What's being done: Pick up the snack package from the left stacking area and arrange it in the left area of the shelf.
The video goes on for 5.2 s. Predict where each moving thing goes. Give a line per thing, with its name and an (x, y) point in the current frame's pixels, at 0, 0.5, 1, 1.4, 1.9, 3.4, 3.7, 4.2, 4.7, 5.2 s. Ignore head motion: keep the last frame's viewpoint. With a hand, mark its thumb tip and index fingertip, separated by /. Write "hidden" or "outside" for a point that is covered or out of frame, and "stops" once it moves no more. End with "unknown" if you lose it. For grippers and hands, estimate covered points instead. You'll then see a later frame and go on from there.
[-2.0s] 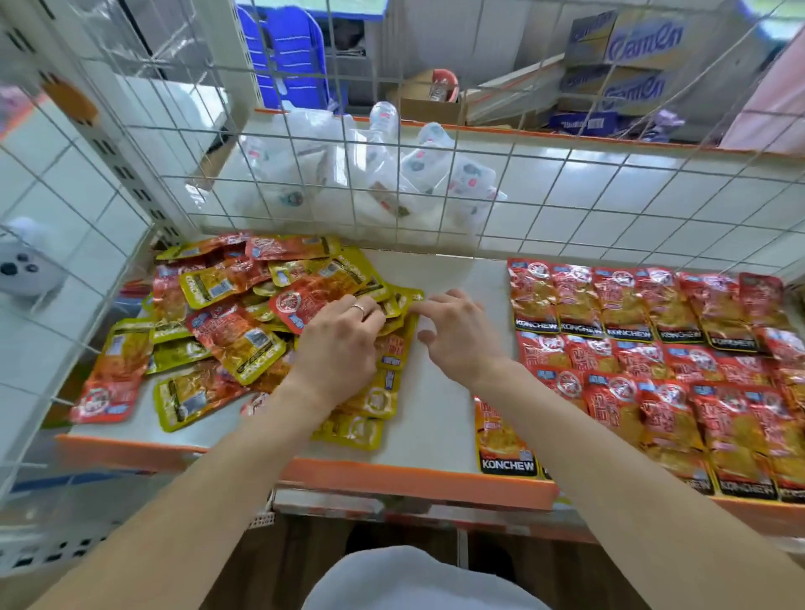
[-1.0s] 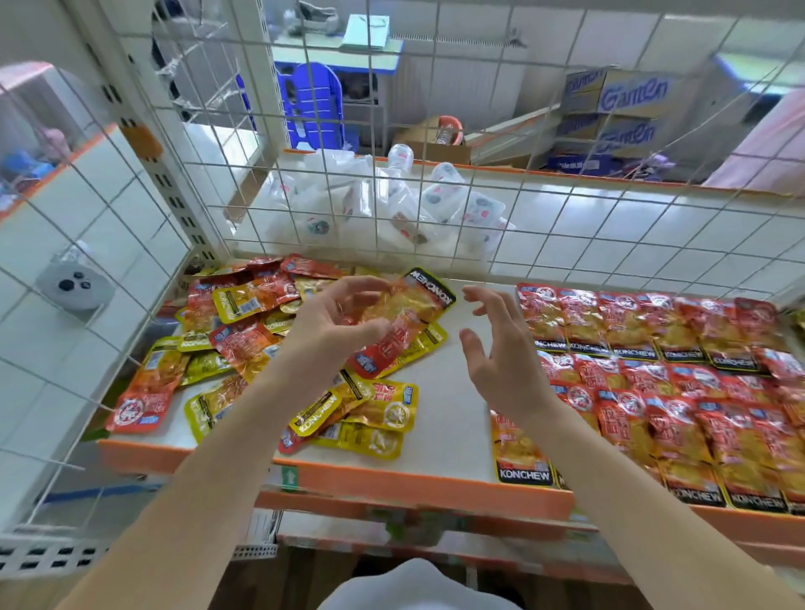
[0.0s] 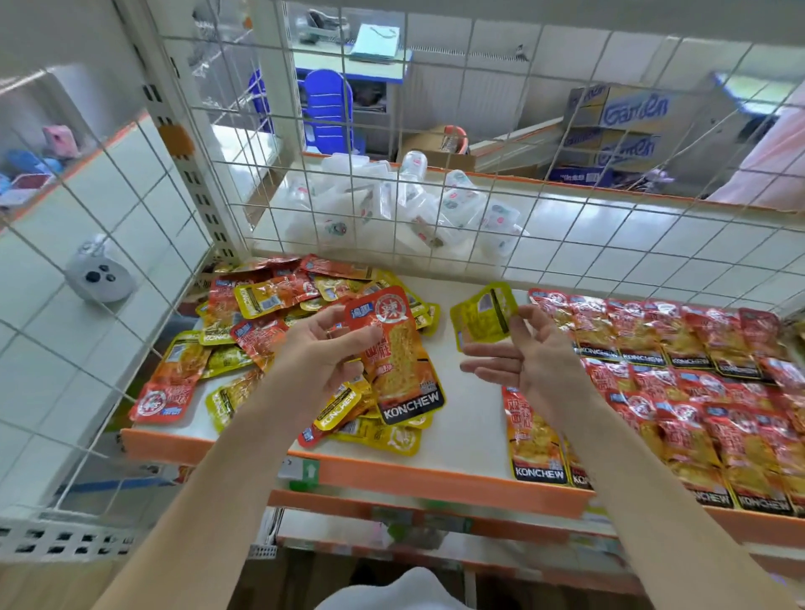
red Konchew snack packet: (394, 356) (412, 362) (432, 361) (500, 370) (568, 403) (521, 348) stops
yellow Konchew snack packet: (484, 317) (506, 357) (545, 369) (624, 393) (732, 429) (615, 353) (625, 361) outside outside outside
left hand: (380, 335)/(369, 311) (399, 344)/(391, 326) (437, 363)/(426, 327) (509, 370)/(494, 348) (574, 400)/(561, 383) (526, 356)/(520, 333) (536, 352)/(526, 334) outside outside outside
right hand: (508, 315)/(504, 320) (522, 355)/(522, 368) (541, 378)/(537, 354) (615, 385)/(600, 378) (703, 412)/(704, 415) (608, 348)/(617, 342) (624, 356)/(621, 350) outside outside outside

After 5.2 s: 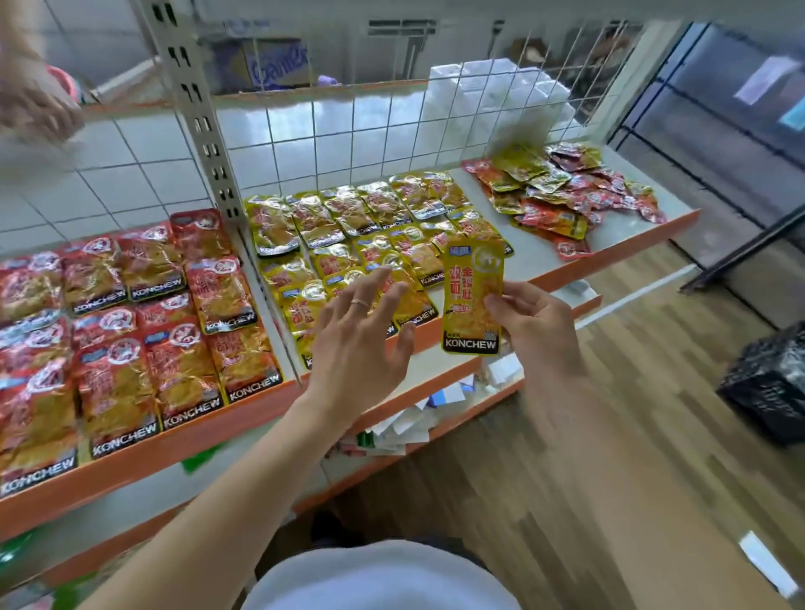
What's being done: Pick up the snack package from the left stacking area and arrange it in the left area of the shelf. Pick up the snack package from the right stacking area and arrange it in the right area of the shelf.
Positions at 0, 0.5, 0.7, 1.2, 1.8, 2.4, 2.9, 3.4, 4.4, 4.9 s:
yellow Konchew snack packet: (473, 297) (456, 265) (446, 261) (435, 276) stops
left hand: (410, 326)/(398, 288) (423, 300)/(407, 276) (419, 300)/(394, 276) (422, 302)/(395, 272) (421, 298)/(397, 270) (436, 289)/(400, 252) (432, 284)/(395, 249) (433, 285)/(396, 245) (464, 261)/(432, 231) (573, 231)/(546, 199)
right hand: (486, 296)/(483, 286) (468, 260)/(465, 250) (456, 255)/(454, 246) (448, 273)/(450, 250) (437, 298)/(414, 262) (435, 278)/(412, 242) (427, 284)/(407, 248) (429, 284)/(408, 248) (489, 255)/(479, 211) (610, 221)/(594, 185)

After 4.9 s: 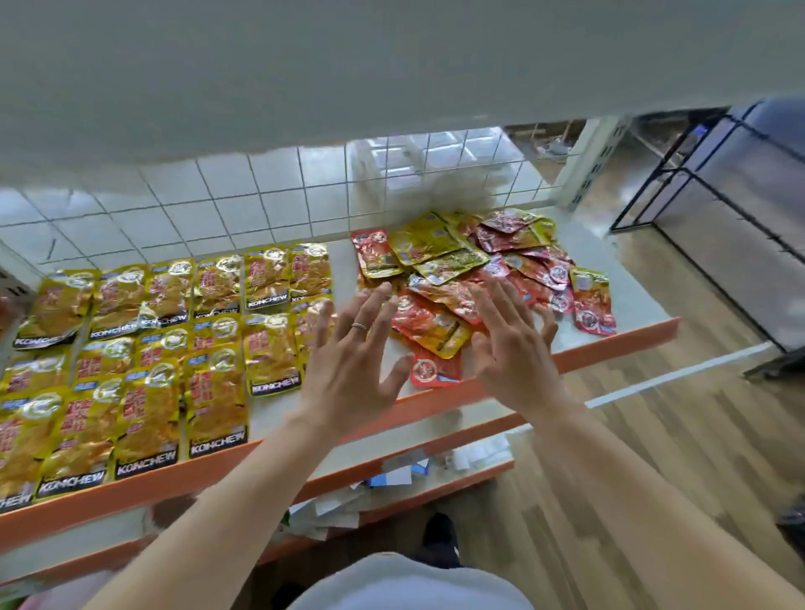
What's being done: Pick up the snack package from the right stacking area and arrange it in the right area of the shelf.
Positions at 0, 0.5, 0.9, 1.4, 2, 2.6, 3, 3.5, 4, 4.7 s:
red Konchew snack packet: (591, 301) (587, 288) (591, 300) (488, 325) (377, 370) (385, 353) (390, 346) (342, 375) (204, 420) (122, 459)
yellow Konchew snack packet: (450, 265) (450, 265) (450, 265) (450, 265) (442, 263) (494, 234) (470, 304) (419, 341) (291, 400) (257, 391)
left hand: (409, 355)/(391, 302) (490, 339)/(470, 299) (506, 330)/(490, 294) (485, 298)/(490, 310) (375, 356)/(370, 353) (384, 347)/(377, 337) (385, 338)/(383, 325) (334, 367)/(330, 354) (190, 414)/(181, 400) (107, 453)/(99, 439)
right hand: (482, 340)/(472, 285) (574, 303)/(593, 277) (583, 301)/(601, 306) (513, 305)/(507, 294) (460, 276)/(443, 253) (512, 234)/(507, 248) (480, 294)/(472, 287) (428, 329)/(423, 321) (308, 387)/(304, 375) (288, 384)/(269, 375)

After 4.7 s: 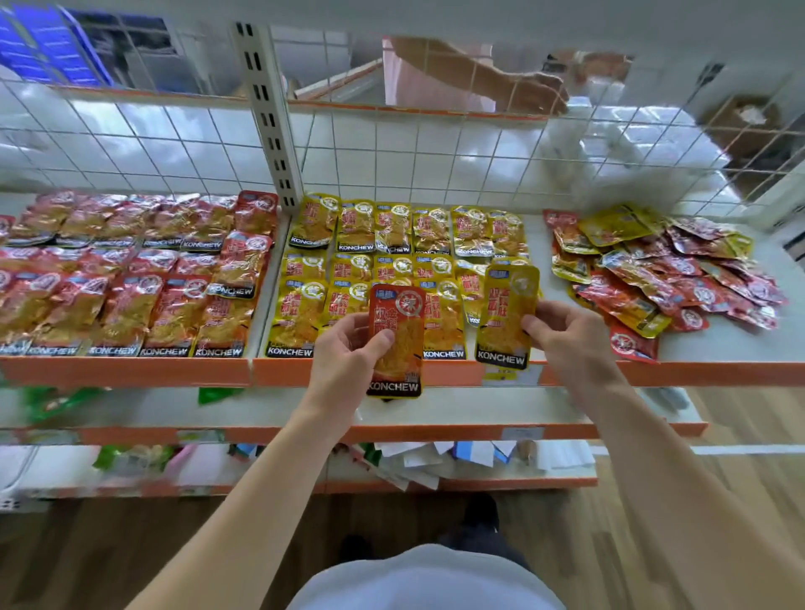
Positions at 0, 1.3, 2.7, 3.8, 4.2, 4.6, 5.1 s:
red Konchew snack packet: (395, 341) (389, 313) (206, 448) outside outside outside outside
yellow Konchew snack packet: (507, 316) (486, 319) (480, 370) hidden hidden hidden hidden
left hand: (394, 331)/(390, 319) (383, 304)/(379, 296) (185, 434)/(176, 431) outside outside outside outside
right hand: (523, 318)/(515, 305) (485, 320)/(495, 286) (283, 453)/(267, 393) outside outside outside outside

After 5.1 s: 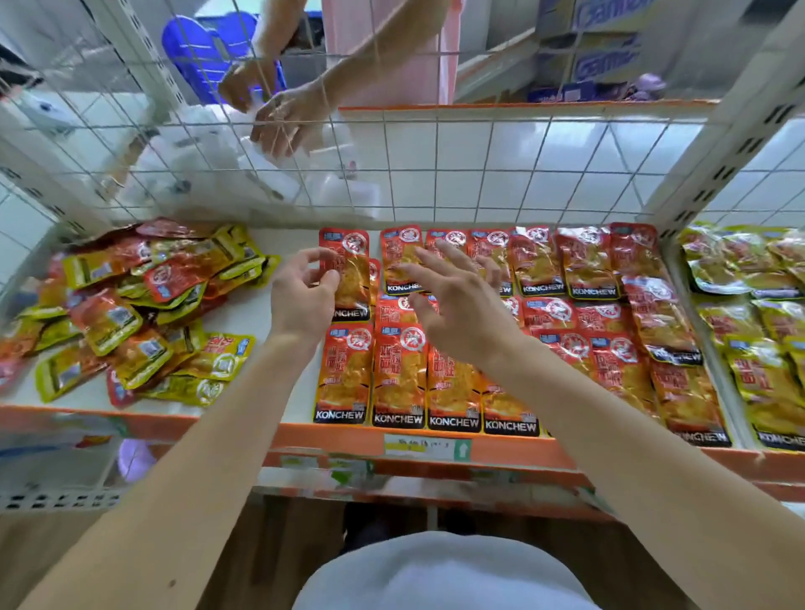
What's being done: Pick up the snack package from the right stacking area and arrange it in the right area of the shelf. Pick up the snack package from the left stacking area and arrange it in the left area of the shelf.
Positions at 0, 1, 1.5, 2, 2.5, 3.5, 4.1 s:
red Konchew snack packet: (345, 274) (361, 257) stops
left hand: (332, 276)/(337, 256) (359, 267)/(357, 255) (360, 279)/(354, 257) (360, 280)/(355, 259) (361, 281)/(355, 255) (334, 268)/(328, 238) (169, 387)/(139, 345)
right hand: (412, 292)/(399, 261) (398, 291)/(386, 269) (391, 294)/(390, 263) (386, 300)/(395, 265) (392, 304)/(399, 271) (377, 274)/(386, 229) (227, 374)/(226, 316)

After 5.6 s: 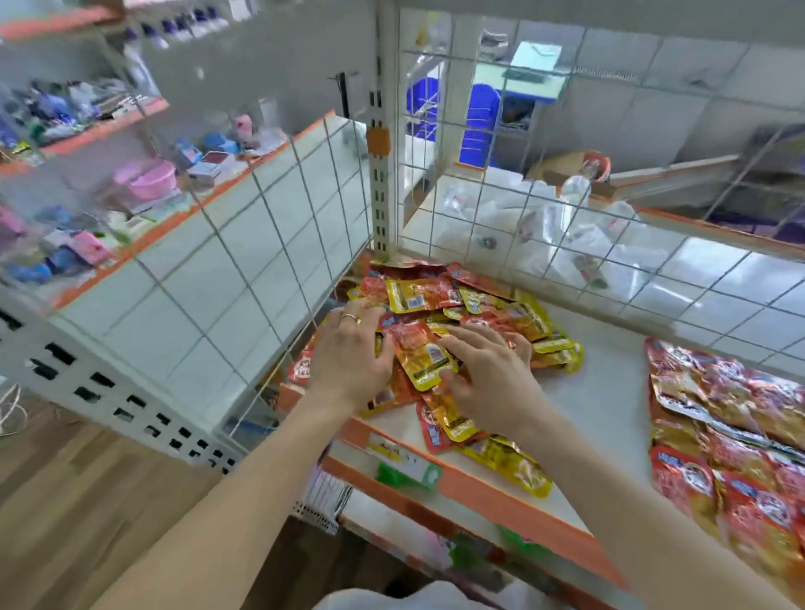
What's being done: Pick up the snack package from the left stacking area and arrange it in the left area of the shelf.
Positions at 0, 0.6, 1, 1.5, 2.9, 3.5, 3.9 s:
red Konchew snack packet: (420, 353) (420, 348) (401, 357) (378, 376) (455, 402) (685, 484) outside
red Konchew snack packet: (423, 294) (423, 294) (423, 294) (426, 312) (608, 411) outside outside
left hand: (390, 333)/(380, 308) (432, 354)/(398, 328) (393, 354)/(383, 339) (365, 399)/(359, 374) (464, 398)/(471, 382) (694, 472)/(696, 456) outside
right hand: (439, 365)/(434, 332) (456, 356)/(452, 335) (434, 338)/(441, 317) (441, 346)/(438, 340) (626, 428)/(606, 417) outside outside

